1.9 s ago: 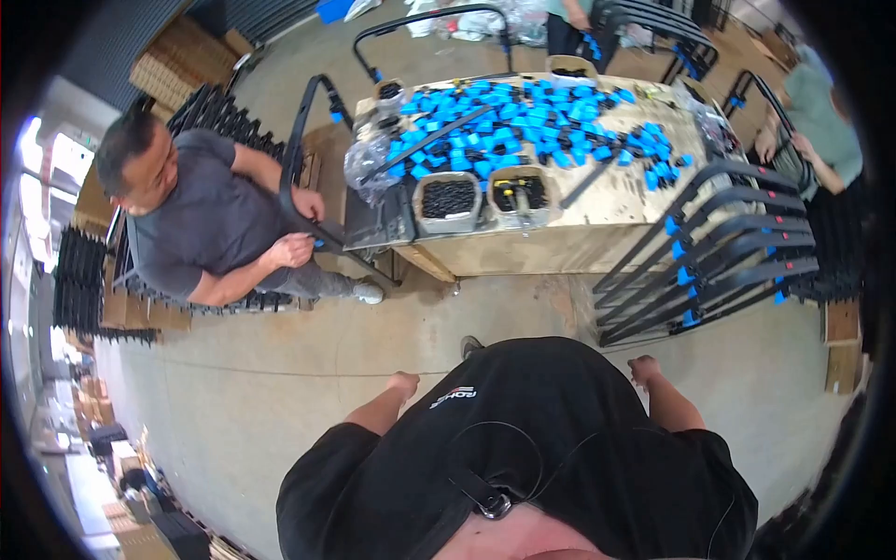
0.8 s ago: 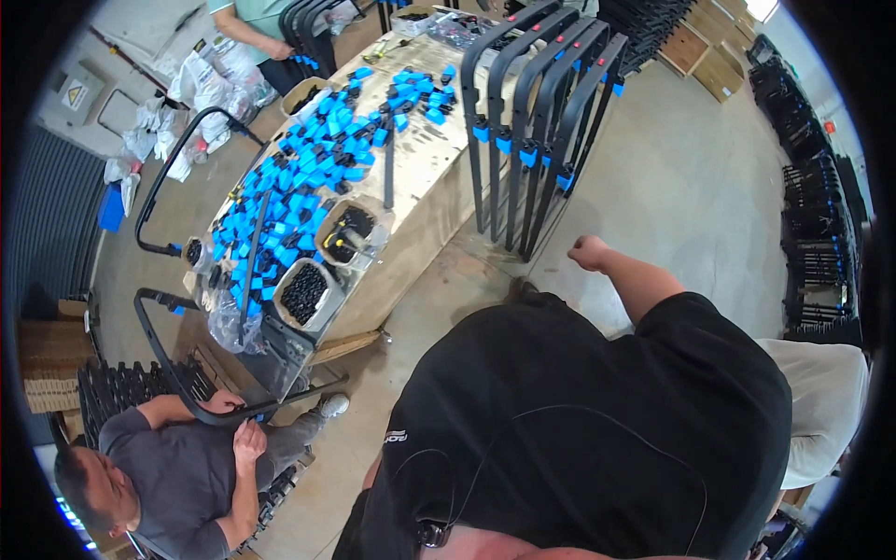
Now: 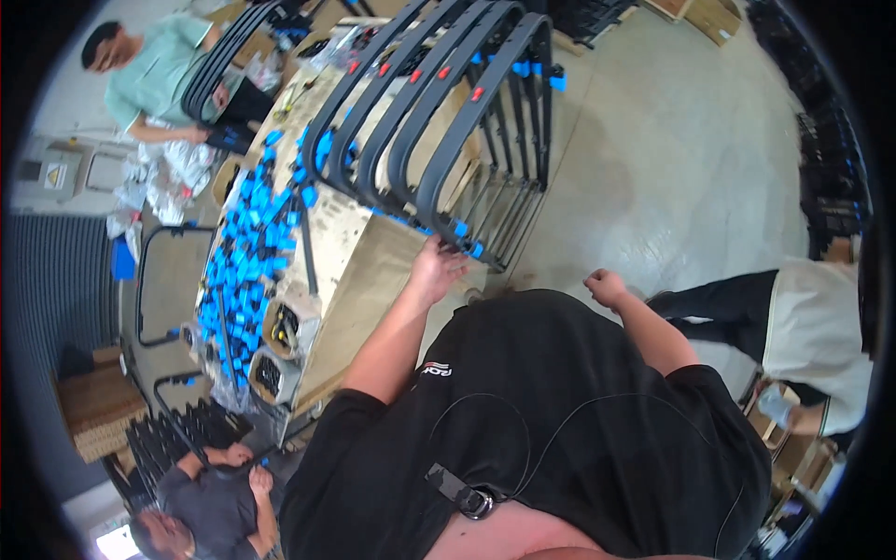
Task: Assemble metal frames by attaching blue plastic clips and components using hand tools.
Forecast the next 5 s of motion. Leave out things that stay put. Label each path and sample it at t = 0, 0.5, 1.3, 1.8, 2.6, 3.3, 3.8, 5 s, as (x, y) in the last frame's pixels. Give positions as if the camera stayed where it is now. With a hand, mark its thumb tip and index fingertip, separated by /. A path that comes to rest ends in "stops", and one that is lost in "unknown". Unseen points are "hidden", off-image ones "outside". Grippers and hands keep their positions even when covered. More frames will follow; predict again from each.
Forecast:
black U-shaped metal frame with blue clips: (469, 112) (475, 103) (550, 95) (561, 100) (546, 107) (522, 103) (534, 102) (505, 110)
black U-shaped metal frame with blue clips: (437, 87) (437, 87) (489, 95) (480, 105) (452, 113) stops
left hand: (438, 234)/(457, 238) (428, 244)/(441, 237) (464, 253)/(466, 246) (462, 249)/(472, 248) (462, 251)/(456, 242) (443, 257)/(448, 254) (444, 269)/(461, 259) (434, 269)/(451, 258)
right hand: (587, 282)/(592, 284) (619, 182)/(618, 189) (558, 78)/(553, 88) (555, 88)/(552, 93) (552, 80)/(550, 88) (545, 71)/(542, 83) (559, 77)/(562, 93) (554, 71)/(554, 95)

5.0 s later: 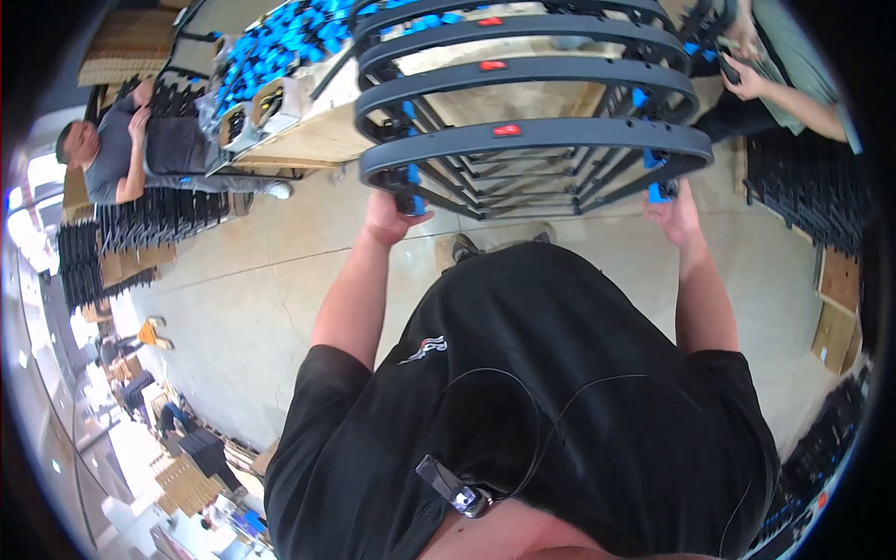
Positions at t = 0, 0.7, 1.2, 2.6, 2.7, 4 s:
black U-shaped metal frame with blue clips: (539, 134) (412, 160) stops
black U-shaped metal frame with blue clips: (144, 133) (144, 133) (144, 133) (151, 141) (148, 143) (190, 205)
left hand: (387, 171)/(413, 177) (340, 300)/(344, 312) (313, 319)/(315, 317) (161, 149)/(166, 152) (161, 155)/(164, 159) (159, 235)/(156, 234)
right hand: (681, 172)/(655, 183) (500, 238)/(505, 237) (397, 184)/(403, 186) (397, 276)/(407, 277) (404, 285)/(414, 283) (228, 209)/(231, 197)

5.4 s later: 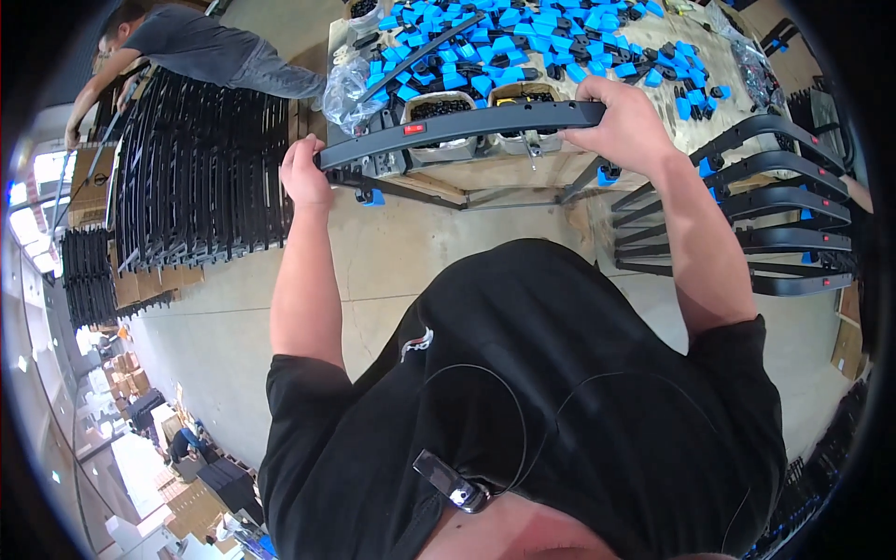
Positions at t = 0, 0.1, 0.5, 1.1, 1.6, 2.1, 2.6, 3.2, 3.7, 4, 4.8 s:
black U-shaped metal frame with blue clips: (459, 125) (452, 123) (469, 97) (483, 99) (471, 101) (461, 96) stops
silver ratchet wrench: (533, 146) (533, 146) (533, 146) (535, 167) (536, 184) (490, 188) (485, 189) (468, 234) (467, 236) (425, 209) (376, 198)
yellow and black T-handle hex key: (512, 117) (512, 117) (512, 117) (508, 140) (504, 161) (448, 173) (319, 217) (339, 192) (345, 186) (346, 185) (341, 191)
left hand: (307, 140)/(319, 147) (304, 136)/(316, 143) (318, 122)/(329, 131) (323, 120)/(333, 131) (302, 143)/(304, 139) (449, 195)/(449, 179) (321, 215)/(324, 208) (348, 182)/(348, 188) (354, 183)/(355, 177) (349, 179)/(350, 173) (354, 178)/(352, 184)
right hand: (572, 135)/(586, 108) (565, 132)/(579, 104) (569, 103)/(584, 63) (532, 141)/(540, 121) (547, 206)/(546, 183) (504, 212)/(502, 187) (475, 203)/(482, 203) (461, 251)/(465, 240) (459, 248)/(466, 251) (415, 212)/(426, 208) (365, 192)/(367, 201)

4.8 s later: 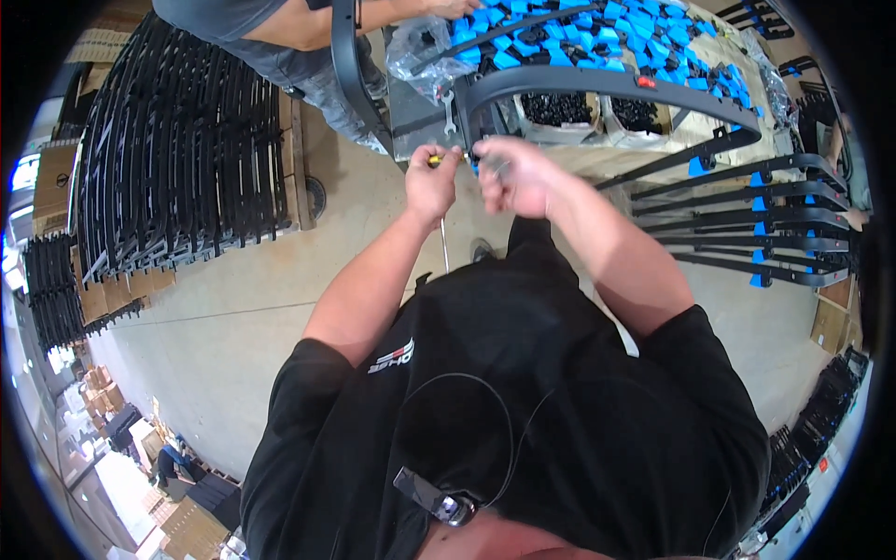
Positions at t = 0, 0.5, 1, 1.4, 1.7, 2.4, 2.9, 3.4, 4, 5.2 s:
silver ratchet wrench: (497, 175) (495, 165) (496, 179) (497, 189) (491, 187) (494, 193) (496, 171) (495, 198) (489, 205) (489, 211)
right hand: (482, 166)/(480, 177) (480, 185)/(487, 193) (482, 163)/(481, 175) (477, 176)/(478, 190) (479, 179)/(479, 187) (476, 179)/(479, 193) (484, 194)/(489, 196) (477, 182)/(478, 196) (478, 192)/(486, 198) (474, 205)/(481, 206)

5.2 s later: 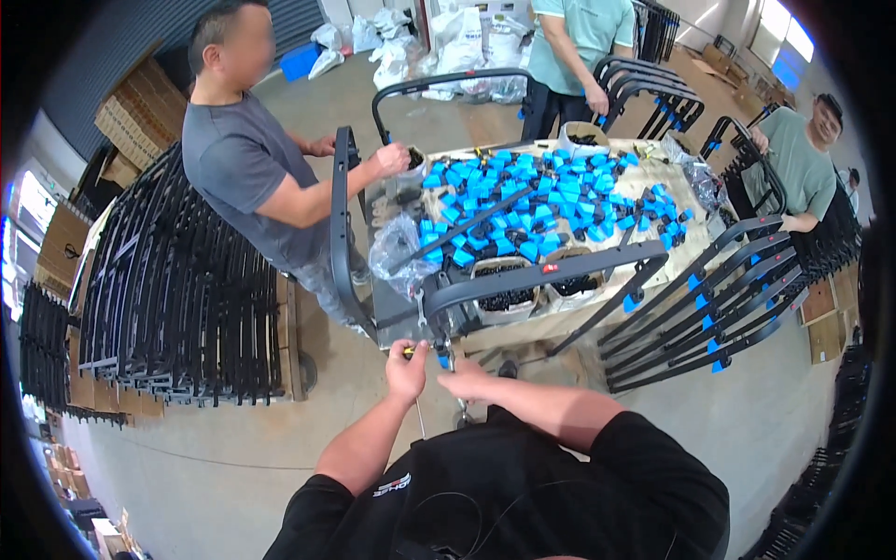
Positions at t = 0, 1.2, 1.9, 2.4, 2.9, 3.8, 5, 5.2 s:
silver ratchet wrench: (458, 385) (460, 367) (576, 377) (608, 335) (608, 327) (634, 325) (607, 325) (637, 333)
yellow and black T-handle hex key: (412, 353) (412, 349) (436, 361) (622, 322) (652, 294) (636, 290) (645, 297) (644, 297)
left hand: (425, 343)/(418, 348) (433, 365)/(423, 365) (440, 366)/(440, 369) (599, 334)/(596, 335) (622, 310)/(602, 295) (643, 309)/(636, 307) (615, 330)/(603, 325) (641, 314)/(638, 323)
right hand: (445, 381)/(451, 382) (452, 378)/(458, 369) (560, 364)/(561, 367) (615, 323)/(603, 324) (652, 296)/(650, 295) (640, 280)/(630, 289) (646, 288)/(642, 304) (646, 284)/(639, 298)

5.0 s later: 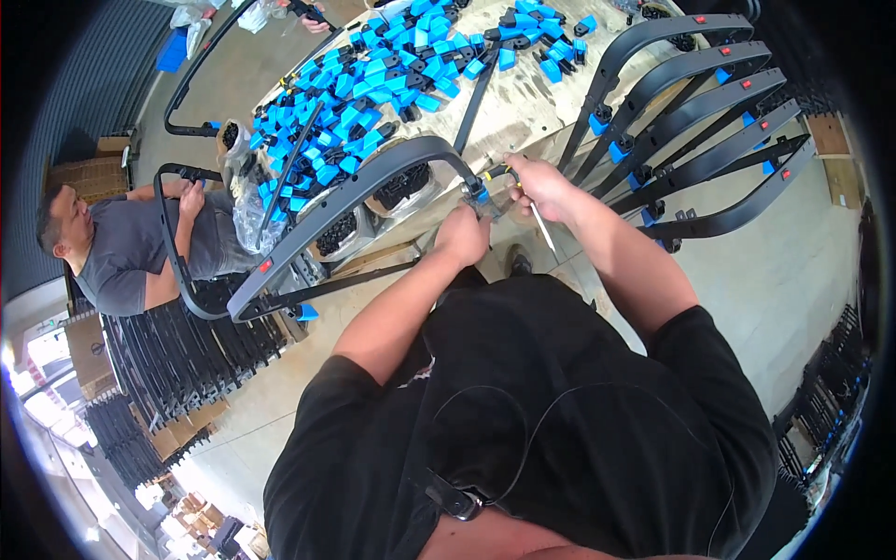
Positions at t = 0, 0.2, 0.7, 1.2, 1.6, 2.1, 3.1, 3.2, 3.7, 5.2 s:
black U-shaped metal frame with blue clips: (329, 207) (329, 207) (329, 207) (329, 207) (365, 256) (379, 277) (334, 202) (334, 202) (372, 273) (326, 208)
silver ratchet wrench: (475, 217) (492, 234) (486, 224) (485, 223) (494, 243) (495, 254) (481, 223) (483, 223) (496, 246) (486, 210)
yellow and black T-handle hex key: (510, 172) (512, 171) (513, 165) (508, 166) (521, 199) (528, 217) (501, 167) (512, 167) (520, 215) (510, 163)
left hand: (486, 221)/(470, 217) (492, 208)/(496, 218) (495, 225)/(482, 220) (494, 224)/(482, 222) (507, 247)/(492, 249) (508, 259)/(493, 256) (486, 222)/(478, 225) (489, 220)/(479, 222) (508, 254)/(491, 253) (492, 218)/(471, 210)
right hand: (507, 160)/(508, 183) (510, 152)/(506, 173) (523, 150)/(512, 152) (484, 139)/(483, 147) (520, 168)/(513, 180) (535, 176)/(530, 203) (482, 130)/(478, 126) (502, 146)/(493, 144) (521, 187)/(523, 182) (499, 165)/(505, 172)

